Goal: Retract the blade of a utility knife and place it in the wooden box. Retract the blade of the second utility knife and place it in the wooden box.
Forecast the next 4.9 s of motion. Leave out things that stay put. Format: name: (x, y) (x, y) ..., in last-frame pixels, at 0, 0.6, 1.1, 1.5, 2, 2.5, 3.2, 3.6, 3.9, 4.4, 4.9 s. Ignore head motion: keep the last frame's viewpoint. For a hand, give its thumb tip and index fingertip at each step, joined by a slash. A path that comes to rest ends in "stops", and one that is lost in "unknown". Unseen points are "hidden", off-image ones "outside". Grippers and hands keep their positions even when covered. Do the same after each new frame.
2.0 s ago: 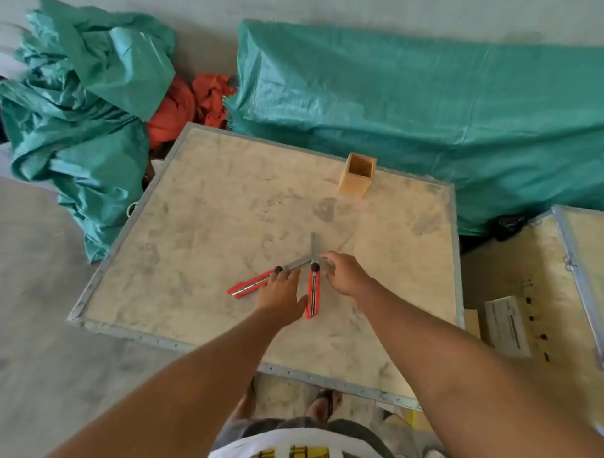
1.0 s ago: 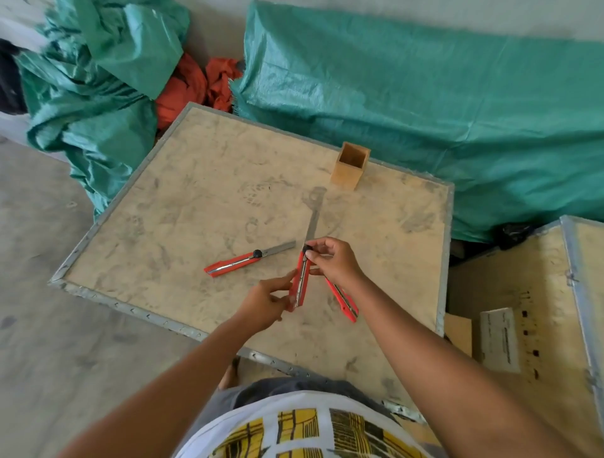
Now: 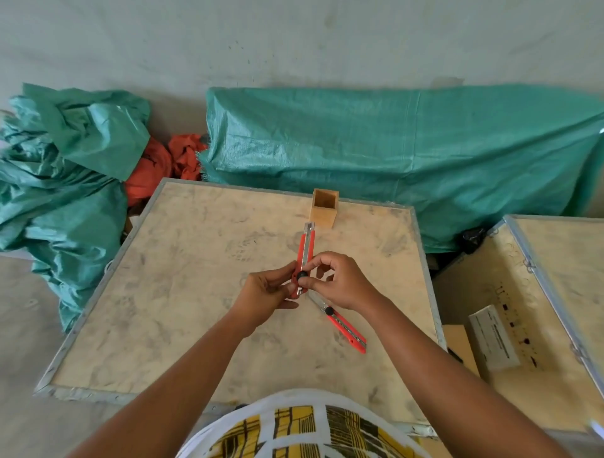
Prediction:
red utility knife: (305, 257) (320, 243) (332, 224) (339, 181) (330, 196) stops
red utility knife: (234, 325) (234, 325) (234, 325) (234, 325) (234, 325) (234, 325) (245, 319) (242, 322) (245, 305) (265, 300) (308, 267)
left hand: (293, 287)/(297, 265) (308, 272)/(311, 250) (319, 246)/(324, 227) (327, 198)/(326, 185) (321, 212)/(316, 189) (315, 218)/(307, 199) (233, 330)/(240, 320) (227, 339)/(239, 324) (233, 318)/(243, 297) (250, 312)/(266, 284) (299, 288)/(301, 261)
right hand: (300, 280)/(302, 270) (315, 265)/(313, 253) (335, 223)/(332, 212) (342, 182)/(339, 172) (339, 192)/(332, 185) (338, 227)/(333, 220) (255, 320)/(257, 304) (251, 312)/(254, 303) (255, 291)/(257, 282) (280, 272)/(278, 259) (312, 283)/(305, 270)

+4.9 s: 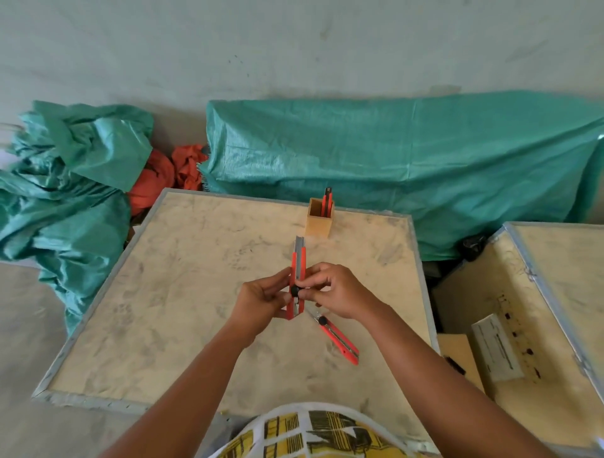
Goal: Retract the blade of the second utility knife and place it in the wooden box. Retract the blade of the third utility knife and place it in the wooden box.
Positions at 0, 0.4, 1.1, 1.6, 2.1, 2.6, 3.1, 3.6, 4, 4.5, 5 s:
red utility knife: (297, 278) (314, 271) (317, 254) (316, 248) (328, 198) (322, 196) (317, 203) stops
red utility knife: (338, 338) (338, 338) (338, 338) (338, 338) (338, 338) (338, 338) (338, 338) (338, 338) (338, 338) (338, 352) (338, 346)
left hand: (288, 298)/(291, 272) (308, 290)/(312, 264) (308, 275)/(315, 247) (307, 267)/(315, 241) (320, 212)/(326, 192) (320, 219)/(314, 198) (316, 217)/(311, 200) (316, 248)/(304, 232) (322, 339)/(307, 318) (335, 353)/(336, 348) (330, 355)/(338, 327)
right hand: (300, 293)/(294, 280) (316, 295)/(309, 281) (312, 280)/(313, 264) (319, 252)/(317, 245) (335, 194)/(330, 187) (328, 193)/(324, 187) (326, 199)/(322, 192) (340, 259)/(334, 252) (336, 315)/(322, 308) (336, 333)/(326, 326) (339, 322)/(335, 316)

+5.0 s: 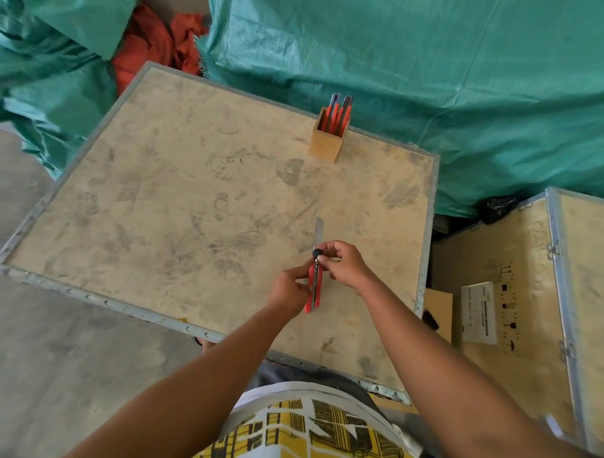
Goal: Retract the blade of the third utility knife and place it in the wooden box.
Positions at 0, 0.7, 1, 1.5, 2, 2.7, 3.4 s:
red utility knife: (314, 281) (304, 235) (302, 220) (310, 212) (314, 211) (347, 120) (337, 123)
left hand: (302, 290)/(317, 263) (297, 252)/(301, 222) (293, 240)/(300, 209) (301, 234)/(307, 202) (303, 230)/(311, 202) (330, 131)/(336, 114) (326, 139)/(328, 115)
right hand: (321, 258)/(318, 250) (307, 239)/(304, 226) (303, 244)/(299, 228) (305, 238)/(307, 222) (307, 230)/(313, 219) (356, 115)/(354, 101) (344, 122)/(342, 111)

